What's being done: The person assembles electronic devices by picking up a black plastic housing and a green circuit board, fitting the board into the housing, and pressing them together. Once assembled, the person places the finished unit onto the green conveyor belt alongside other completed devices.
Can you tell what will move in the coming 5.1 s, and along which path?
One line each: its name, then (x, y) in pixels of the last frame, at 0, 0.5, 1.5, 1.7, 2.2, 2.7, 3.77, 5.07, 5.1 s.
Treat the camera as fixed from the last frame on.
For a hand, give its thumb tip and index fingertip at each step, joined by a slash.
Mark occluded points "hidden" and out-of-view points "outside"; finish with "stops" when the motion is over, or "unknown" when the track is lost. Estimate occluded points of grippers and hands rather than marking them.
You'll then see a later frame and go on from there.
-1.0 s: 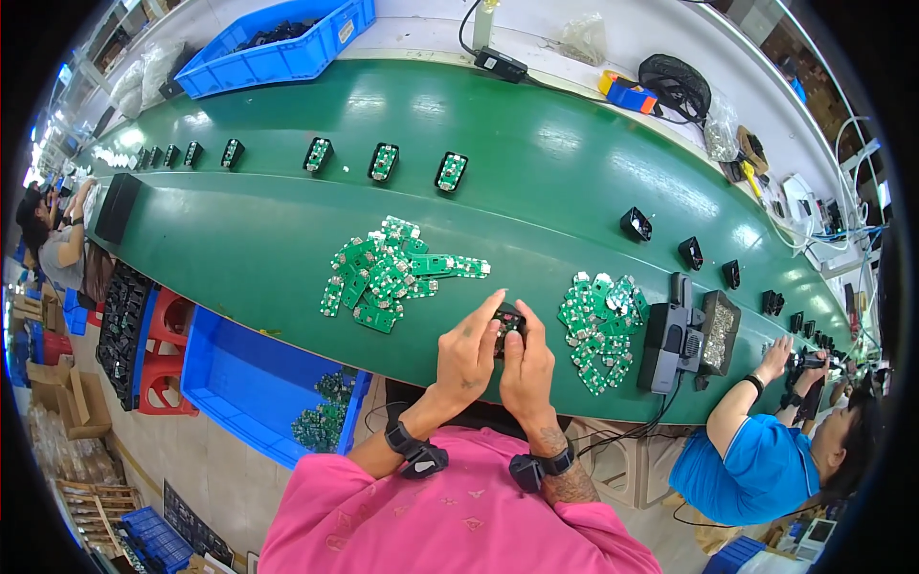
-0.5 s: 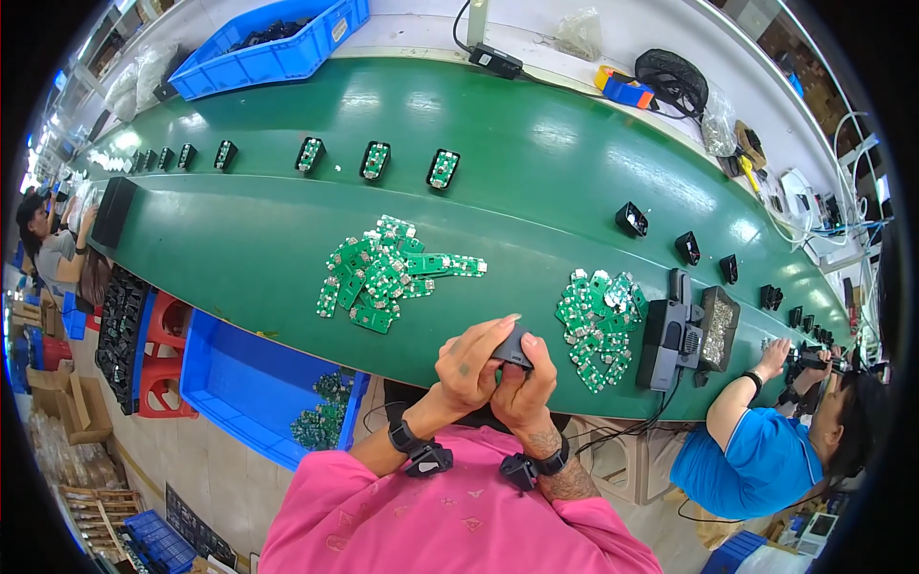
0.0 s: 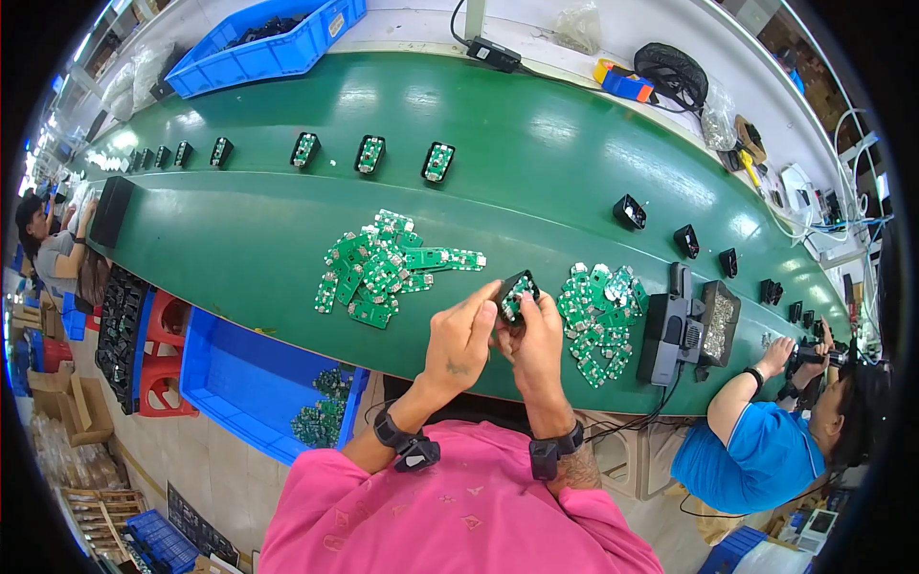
black housing with green circuit board: (517, 297) (517, 294) (510, 306) (505, 319) (493, 320) (480, 336) (489, 167) stops
black plastic housing: (629, 212) (629, 212) (629, 212) (629, 212) (629, 212) (629, 212) (629, 212) (471, 342) (468, 341)
left hand: (489, 304)/(495, 283) (509, 318)/(502, 289) (523, 345)/(509, 264) (537, 348)/(531, 278) (527, 350)/(526, 283) (421, 275)/(526, 321) outside (469, 338)/(472, 320) (463, 333)/(468, 317)
right hand: (527, 295)/(518, 295) (528, 297)/(515, 292) (537, 302)/(521, 296) (536, 306)/(505, 309) (521, 322)/(503, 307) (480, 354)/(495, 304) (507, 177)/(530, 163) (537, 335)/(541, 323) (551, 327)/(556, 313)

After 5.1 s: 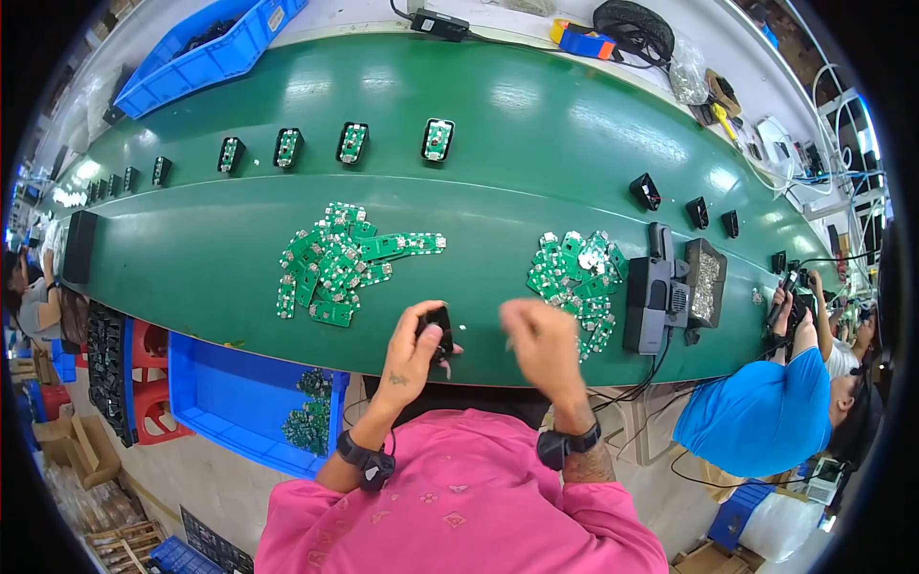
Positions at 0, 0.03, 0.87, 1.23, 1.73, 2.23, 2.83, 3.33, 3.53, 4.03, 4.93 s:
black plastic housing: (437, 331) (432, 332) (450, 302) (460, 302) (475, 316) (477, 316) (492, 320) (471, 315) (476, 321) (472, 325) (478, 308)
left hand: (437, 326)/(439, 305) (429, 322)/(434, 303) (457, 320)/(460, 317) (459, 326)/(464, 323) (485, 356)/(465, 285) (478, 336)/(472, 289) (492, 345)/(489, 299) (473, 343)/(462, 284) (474, 349)/(467, 290) (477, 351)/(490, 301) (485, 343)/(484, 289)
right hand: (509, 315)/(512, 301) (523, 304)/(528, 289) (503, 328)/(503, 323) (496, 324)/(495, 334) (503, 328)/(511, 342) (512, 326)/(508, 326) (501, 337)/(489, 331) (499, 346)/(501, 344) (496, 352)/(497, 350) (496, 349)/(497, 345) (498, 335)/(494, 345)

